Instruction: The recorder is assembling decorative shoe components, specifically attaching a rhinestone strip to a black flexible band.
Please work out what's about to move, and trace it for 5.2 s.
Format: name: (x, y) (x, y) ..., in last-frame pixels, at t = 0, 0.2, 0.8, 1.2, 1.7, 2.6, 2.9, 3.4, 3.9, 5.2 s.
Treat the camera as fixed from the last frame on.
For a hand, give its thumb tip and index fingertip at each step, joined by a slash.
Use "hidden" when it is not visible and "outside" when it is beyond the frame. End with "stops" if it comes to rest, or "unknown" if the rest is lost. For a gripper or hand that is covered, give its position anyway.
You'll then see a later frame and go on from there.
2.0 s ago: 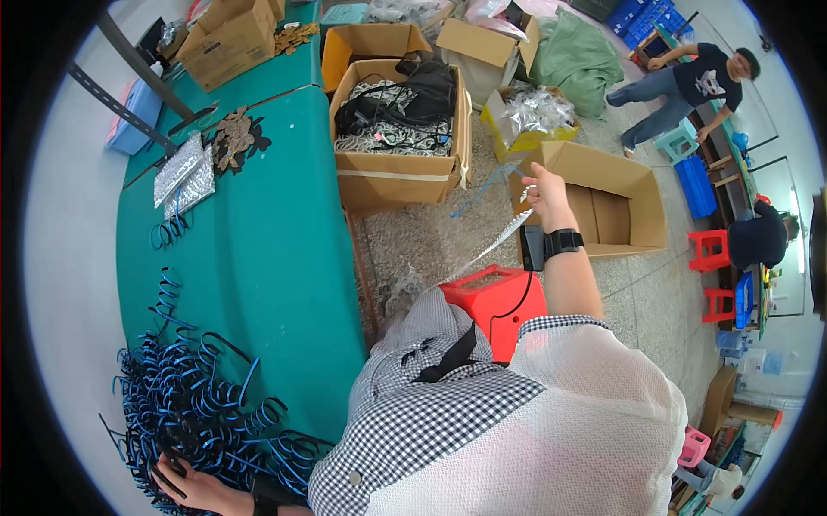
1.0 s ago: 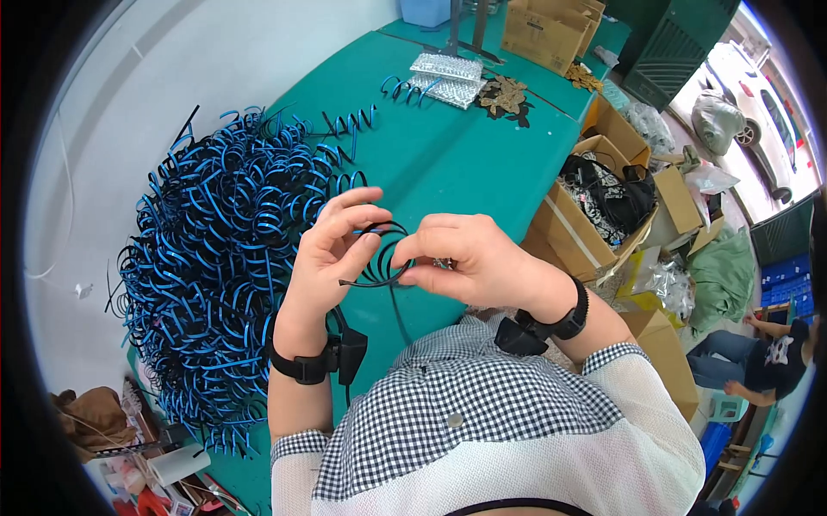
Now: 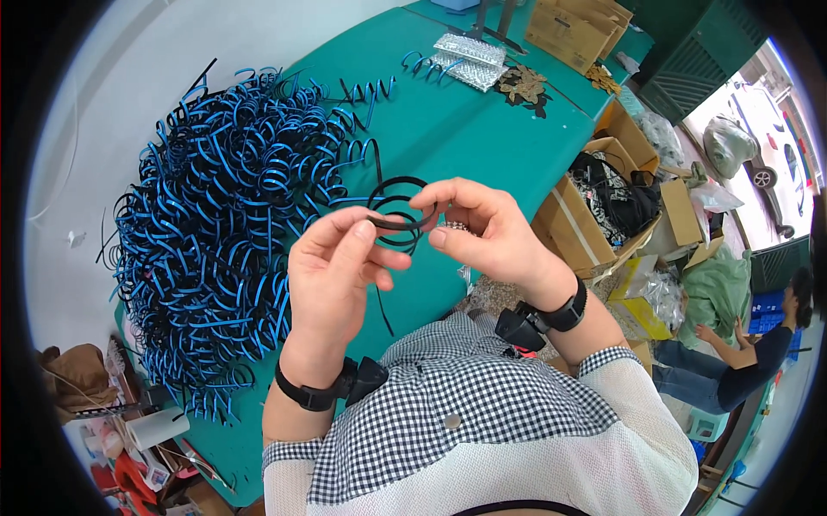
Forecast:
black coiled flexible band: (398, 214) (368, 225) (339, 227) (299, 226) (273, 231) (246, 241) (239, 234) (237, 226) stops
silver rhinestone strip: (459, 241) (451, 257) (350, 286) (331, 263) (344, 254) (304, 276) (295, 265) (294, 261) (299, 264) (303, 279)
left hand: (359, 224)/(377, 214) (298, 212)/(320, 202) (319, 230)/(332, 222) (279, 235)/(292, 228) (258, 253)/(272, 239) (247, 281)/(249, 260) (243, 284)/(245, 258) (235, 282)/(244, 252) (251, 289)/(248, 255) (253, 287)/(252, 261)
right hand: (435, 237)/(416, 205) (440, 229)/(418, 157) (372, 258)/(300, 170) (344, 260)/(310, 220) (315, 252)/(325, 232) (282, 287)/(270, 273) (273, 278)/(269, 265) (267, 271)/(263, 262) (270, 270)/(272, 260) (274, 284)/(277, 276)

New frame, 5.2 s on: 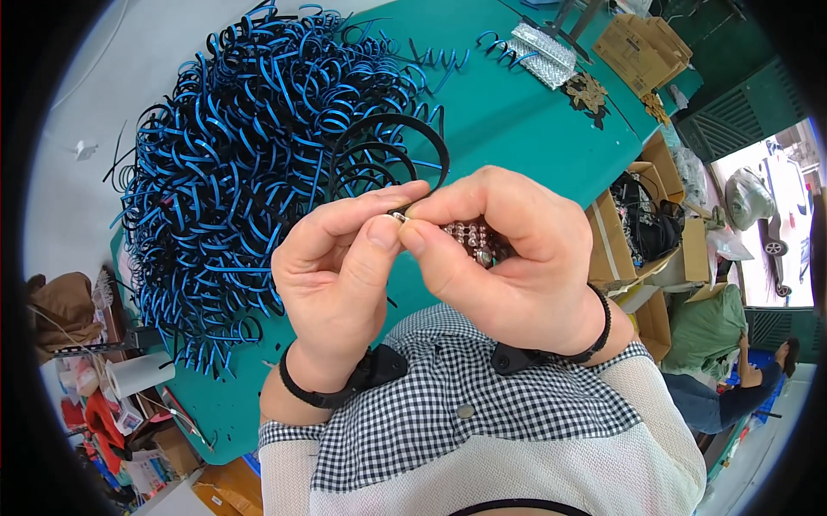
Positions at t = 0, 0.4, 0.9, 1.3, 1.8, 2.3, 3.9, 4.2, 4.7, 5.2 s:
black coiled flexible band: (389, 155) (385, 160) (396, 168) (396, 171) (396, 162) (428, 222) (436, 240) (427, 234) (438, 231) (445, 228)
silver rhinestone strip: (468, 237) (470, 231) (468, 232) (461, 227) (471, 216) (457, 236) (462, 240) (448, 233) (431, 222) (431, 215)
left hand: (380, 234)/(389, 201) (361, 238)/(372, 202) (347, 230)/(371, 204) (341, 226)/(366, 201) (345, 208)/(377, 186) (367, 220)/(404, 218) (415, 218)/(426, 221) (410, 203)/(410, 215) (393, 203)/(391, 215) (407, 188)/(408, 206)
right hand: (421, 236)/(433, 228) (424, 234)/(445, 229) (423, 237)/(444, 228) (424, 228)/(448, 209) (432, 219)/(438, 185) (467, 244)/(472, 225) (470, 246)/(476, 235) (459, 244)/(465, 229) (442, 228)/(445, 223) (452, 221)/(451, 216)

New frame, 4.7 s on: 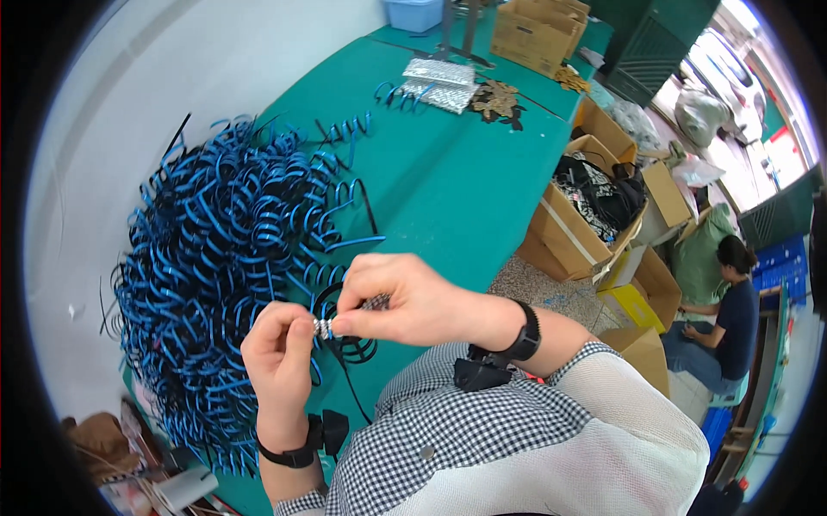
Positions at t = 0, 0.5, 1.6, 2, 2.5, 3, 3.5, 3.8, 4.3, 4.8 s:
black coiled flexible band: (346, 329) (358, 320) (345, 334) (345, 337) (351, 347) (346, 357) (351, 365) (359, 365) (345, 367) (352, 360)
silver rhinestone strip: (339, 324) (342, 314) (358, 328) (356, 333) (360, 342) (359, 355) (362, 368) (364, 370) (358, 372) (348, 357)
left hand: (305, 318)/(309, 326) (316, 298)/(324, 310) (322, 335)/(330, 326) (333, 344)/(324, 326) (328, 348)/(331, 340) (318, 359)/(328, 349) (320, 369)/(324, 358) (329, 372)/(330, 368) (326, 373)/(329, 366) (323, 353)/(329, 351)
right hand: (342, 329)/(348, 322) (355, 317)/(359, 308) (365, 331)/(373, 322) (363, 339)/(370, 329) (370, 353)/(378, 338) (370, 364)/(381, 350) (377, 374)/(388, 359) (379, 377)/(392, 360) (374, 371)/(380, 358) (356, 364)/(357, 344)

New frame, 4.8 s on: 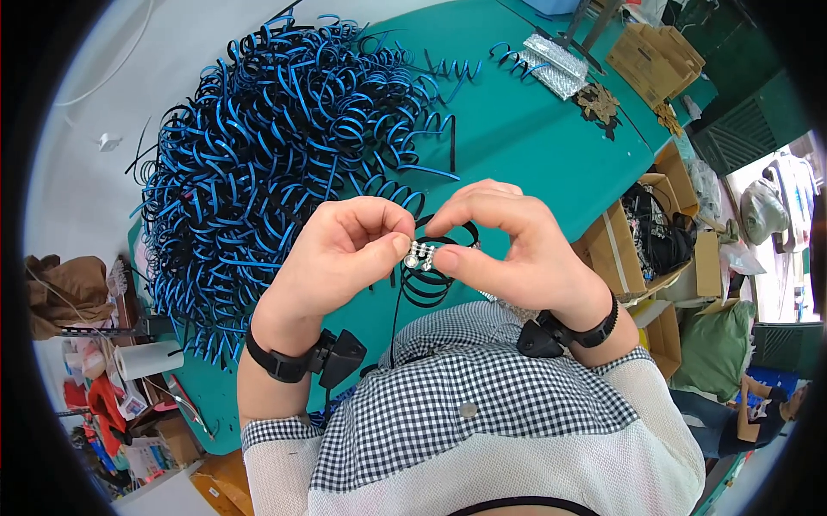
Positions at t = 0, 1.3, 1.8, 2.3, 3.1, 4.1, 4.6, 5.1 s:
black coiled flexible band: (434, 261) (430, 249) (434, 242) (422, 219) (427, 218) (454, 242) (552, 227) (525, 210)
silver rhinestone strip: (432, 257) (446, 252) (462, 247) (441, 226) (431, 235) (446, 238) (544, 232) (532, 224)
left hand: (404, 243)/(409, 244) (414, 227)/(422, 230) (429, 223)/(431, 219) (387, 206)/(386, 202) (395, 242)/(403, 204) (413, 219)/(424, 209) (524, 209)/(539, 192) (502, 200)/(508, 187)
right hand: (441, 265)/(446, 246) (444, 246)/(453, 250) (440, 223)/(447, 230) (453, 233)/(443, 215) (459, 239)/(467, 191) (459, 269)/(456, 261) (553, 255)/(541, 257) (540, 251)/(529, 247)

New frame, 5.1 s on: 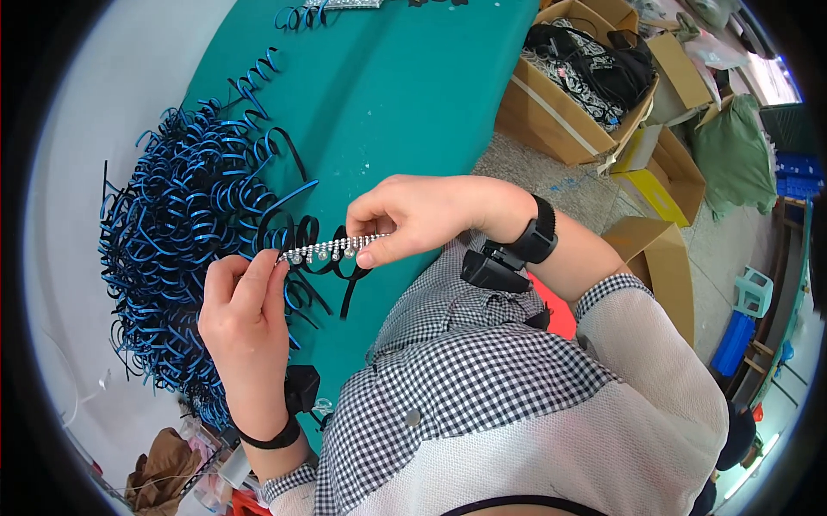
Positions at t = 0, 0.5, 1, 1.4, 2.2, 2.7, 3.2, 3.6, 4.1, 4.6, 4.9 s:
black coiled flexible band: (310, 249) (266, 275) (269, 297) (260, 366) (229, 402) (252, 435) (249, 451) (250, 464) (258, 462) (263, 465) (272, 467)
silver rhinestone strip: (336, 248) (328, 281) (368, 299) (369, 321) (274, 404) (289, 475) (270, 468) (266, 470) (267, 469) (269, 471) (276, 473)
left hand: (274, 269)/(266, 256) (246, 310)/(236, 300) (241, 328)/(232, 320) (259, 382)/(248, 373) (243, 424)/(228, 413) (257, 448)/(238, 437) (254, 466)/(237, 457) (253, 488)/(240, 467) (250, 482)/(238, 470) (252, 490)/(242, 475) (255, 492)/(247, 478)
right hand: (365, 269)/(370, 252) (391, 261)/(382, 228) (491, 275)/(492, 266) (527, 237)/(529, 236) (313, 402)/(314, 389) (333, 503)/(314, 494) (307, 475)/(292, 469) (295, 461)/(287, 454) (282, 455)/(277, 449) (273, 454)/(264, 441) (275, 458)/(253, 445)

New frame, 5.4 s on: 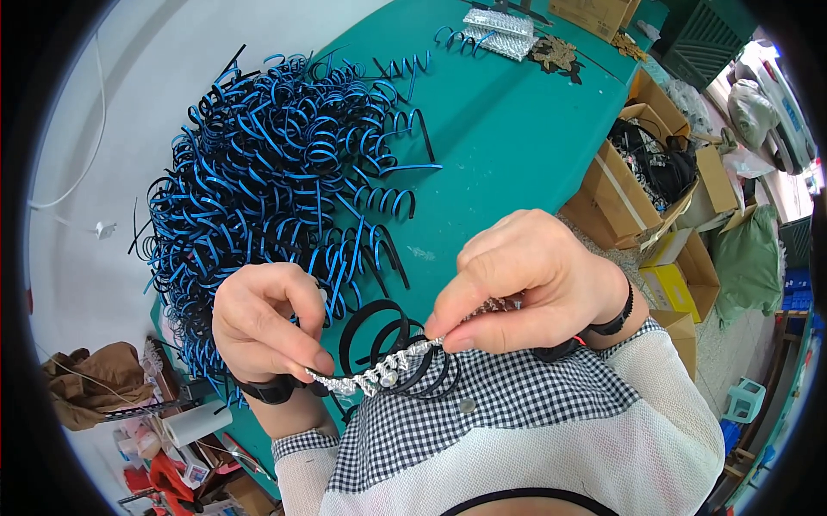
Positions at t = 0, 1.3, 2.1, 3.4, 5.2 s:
black coiled flexible band: (394, 348) (374, 280) (351, 271) (366, 271) (395, 242)
silver rhinestone strip: (407, 359) (374, 304) (375, 302) (401, 307) (391, 231)
left hand: (310, 390)/(317, 359) (309, 281)/(318, 238) (343, 303)/(341, 287) (347, 317)/(339, 289) (367, 262)/(365, 230)
right hand: (459, 347)/(438, 332) (416, 299)/(407, 289) (410, 294)/(400, 277) (475, 317)/(485, 303) (406, 253)/(402, 245)

